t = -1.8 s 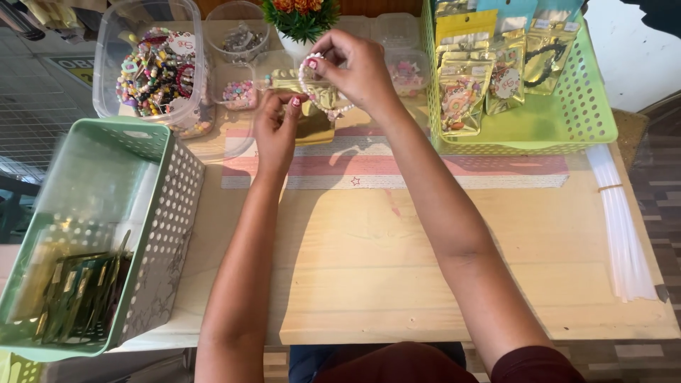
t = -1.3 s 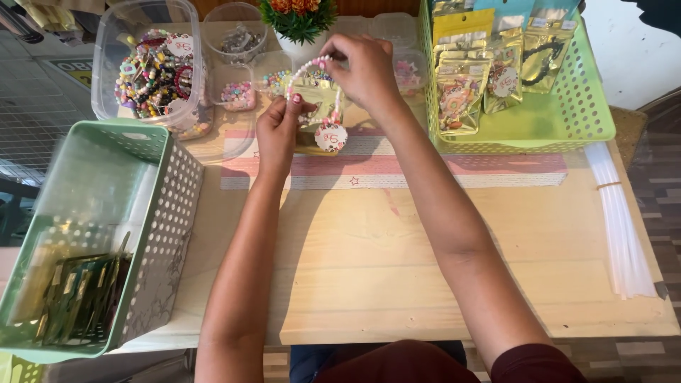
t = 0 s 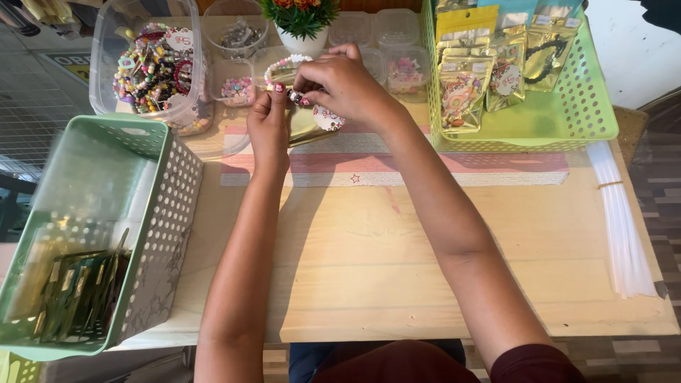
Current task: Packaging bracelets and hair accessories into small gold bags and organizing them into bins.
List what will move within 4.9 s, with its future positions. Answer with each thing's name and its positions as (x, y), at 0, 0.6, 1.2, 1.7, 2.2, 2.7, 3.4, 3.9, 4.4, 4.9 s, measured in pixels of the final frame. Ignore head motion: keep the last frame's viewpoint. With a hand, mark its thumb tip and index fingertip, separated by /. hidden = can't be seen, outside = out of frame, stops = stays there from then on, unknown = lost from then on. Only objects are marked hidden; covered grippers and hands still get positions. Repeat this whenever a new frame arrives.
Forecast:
gold pouch with clear front: (305, 119) (297, 96) (329, 109) (310, 104) (300, 94) (303, 101) (319, 122) (333, 142) (343, 174) (337, 161)
white and pink beaded bracelet with tag: (298, 87) (309, 113) (340, 72) (314, 72) (335, 59) (328, 101) (354, 94) (335, 105) (340, 117) (342, 122)
left hand: (276, 87)/(288, 103) (276, 88)/(284, 89) (330, 110)/(321, 101) (302, 92)/(302, 90) (291, 94)/(285, 92) (301, 95)/(279, 78) (308, 104)/(302, 85) (329, 122)/(323, 103) (313, 130)/(347, 123) (330, 116)/(358, 115)
right hand: (302, 102)/(303, 88) (313, 125)/(311, 119) (330, 39)/(324, 29) (315, 75)/(309, 33) (338, 34)/(328, 29) (318, 87)/(313, 81) (341, 82)/(342, 70) (328, 97)/(325, 89) (326, 117)/(320, 105) (322, 104)/(311, 92)

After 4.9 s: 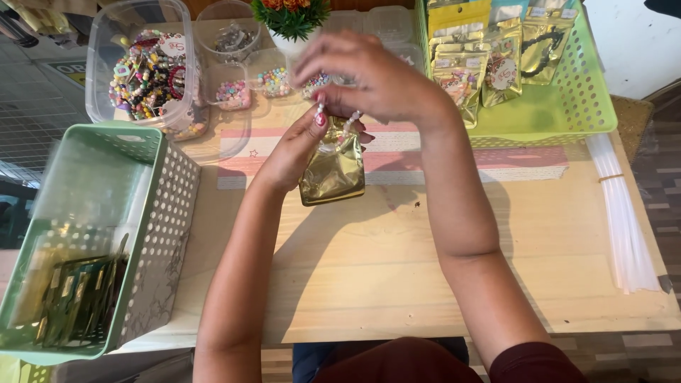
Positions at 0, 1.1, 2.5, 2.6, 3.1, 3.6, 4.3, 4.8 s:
gold pouch with clear front: (333, 163) (321, 153) (310, 138) (312, 120) (310, 122) (297, 109) (295, 106) (283, 102)
white and pink beaded bracelet with tag: (336, 123) (325, 121) (316, 133) (312, 120) (311, 124) (298, 115) (298, 114) (287, 112)
left hand: (324, 119)/(353, 116) (264, 106)/(335, 95) (248, 102)/(304, 70) (275, 102)/(305, 85) (281, 92)/(303, 87) (271, 83)/(279, 85) (278, 87)/(269, 91) (261, 82)/(254, 85)
right hand: (316, 107)/(305, 95) (326, 127)/(293, 98) (316, 135)/(303, 117) (311, 111)/(306, 99) (302, 105)/(299, 89) (288, 90)/(295, 73) (291, 90)/(290, 66) (284, 79)/(285, 62)

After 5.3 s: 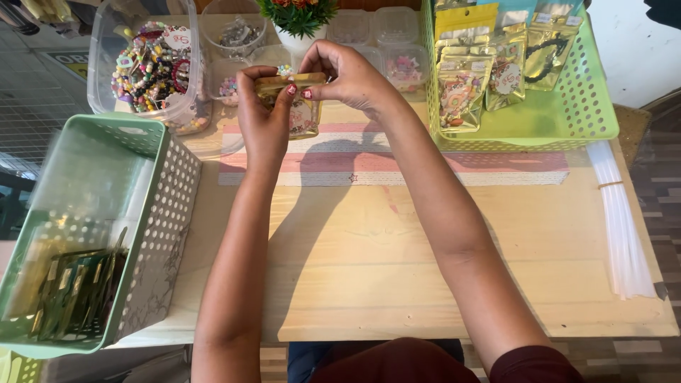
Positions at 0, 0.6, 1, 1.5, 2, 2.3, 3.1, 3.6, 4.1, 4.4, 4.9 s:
gold pouch with clear front: (296, 106) (284, 100) (282, 101) (285, 95) (279, 98) (285, 94) (288, 90) (287, 105) (294, 96) (290, 94) (281, 88)
white and pink beaded bracelet with tag: (300, 115) (290, 109) (289, 110) (292, 104) (284, 108) (287, 102) (292, 101) hidden hidden hidden hidden
left hand: (292, 86)/(271, 73) (282, 79)/(254, 67) (274, 75)/(250, 65) (264, 74)/(248, 64) (258, 73)/(247, 66) (254, 72)/(246, 69) (278, 79)/(263, 72) (278, 86)/(292, 70) (279, 81)/(275, 79) (278, 78)/(274, 80) (260, 74)/(258, 77)
right hand: (303, 94)/(304, 71) (298, 69)/(300, 56) (291, 75)/(290, 51) (295, 62)/(301, 42) (289, 70)/(296, 54) (299, 63)/(307, 46) (298, 72)/(302, 53) (299, 89)/(290, 63) (293, 83)/(300, 74) (292, 81)/(302, 72) (298, 68)/(306, 62)

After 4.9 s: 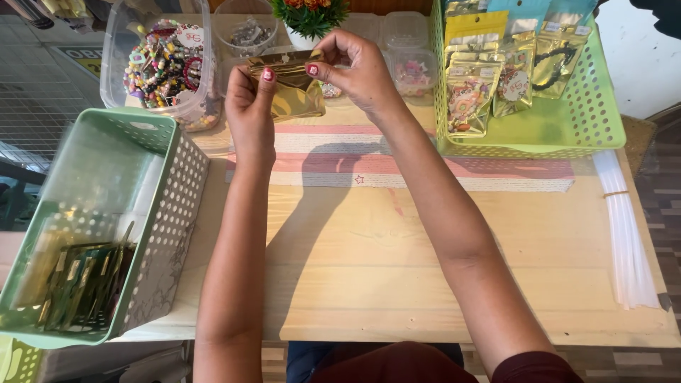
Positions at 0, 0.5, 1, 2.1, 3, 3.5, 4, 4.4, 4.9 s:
gold pouch with clear front: (289, 87) (291, 125) (298, 90) (301, 71) (296, 77) (299, 73) (325, 74) (473, 41) (458, 99)
white and pink beaded bracelet with tag: hidden (294, 134) (303, 103) (304, 82) (299, 86) (300, 84) (322, 83) (463, 54) (457, 106)
left hand: (269, 72)/(267, 75) (285, 84)/(299, 78) (288, 80)/(284, 70) (305, 99)/(284, 65) (281, 77)/(277, 68) (299, 97)/(283, 77) (316, 111)/(304, 88) (321, 123)/(320, 103) (321, 124)/(322, 106)
right hand: (307, 67)/(315, 62) (287, 104)/(275, 69) (297, 85)/(304, 55) (310, 57)/(311, 52) (305, 77)/(307, 59) (312, 67)/(313, 50) (331, 68)/(329, 41) (483, 36)/(484, 13) (459, 91)/(463, 65)

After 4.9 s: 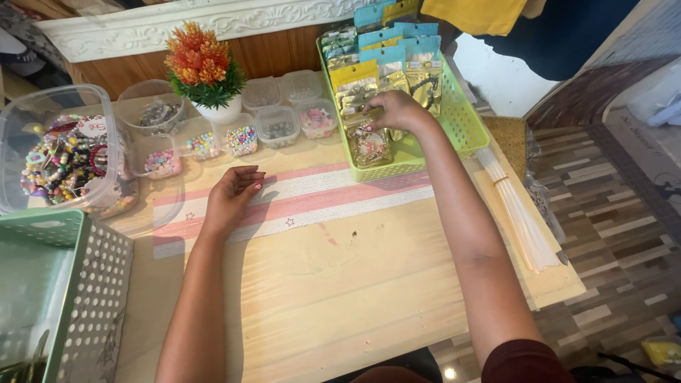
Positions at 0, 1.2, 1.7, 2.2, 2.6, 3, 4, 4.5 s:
gold pouch with clear front: (368, 140) (365, 130) (352, 148) stops
white and pink beaded bracelet with tag: (370, 146) (362, 136) (358, 143) (354, 153) stops
gold pouch with clear front: hidden hidden hidden hidden hidden hidden (27, 275) (220, 185)
left hand: (258, 185)/(255, 169) (259, 185)/(256, 169) (249, 175)/(246, 160) (161, 217)/(143, 207) (63, 348)/(40, 337) (29, 351)/(44, 337) outside (214, 173)/(165, 148)
right hand: (368, 134)/(366, 113) (372, 165)/(359, 158) (332, 143)/(320, 135) (241, 202)/(225, 196) (233, 204)/(222, 199) (235, 204)/(224, 198) (237, 203)/(224, 197) (232, 173)/(230, 174)

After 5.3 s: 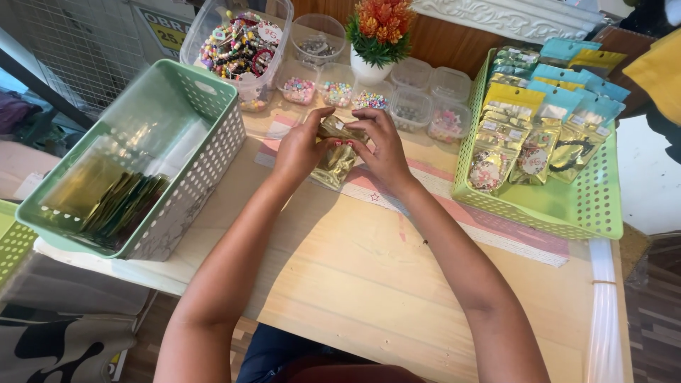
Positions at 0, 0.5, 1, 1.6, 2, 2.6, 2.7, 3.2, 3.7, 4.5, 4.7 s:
gold pouch with clear front: (337, 152) (348, 141) (348, 134) (343, 140) (338, 132) (331, 129) (330, 129) (324, 127) (327, 127) (333, 126) (335, 127)
multicolored beaded bracelet: hidden hidden hidden hidden hidden hidden (250, 51) (309, 92) (331, 98) (330, 117) (336, 113)
left hand: (337, 142)/(331, 108) (358, 164)/(332, 107) (345, 155)/(347, 109) (354, 159)/(350, 112) (342, 145)/(332, 105) (340, 142)/(333, 121) (343, 141)/(331, 115) (344, 132)/(299, 95) (329, 121)/(315, 121) (332, 123)/(327, 117) (329, 119)/(326, 117)
right hand: (351, 143)/(349, 125) (349, 137)/(350, 139) (346, 162)/(339, 150) (354, 141)/(356, 135) (354, 124)/(354, 111) (241, 64)/(230, 35) (244, 55)/(238, 37) (315, 72)/(317, 65) (336, 89)/(337, 79) (330, 115)/(331, 107) (337, 105)/(339, 107)

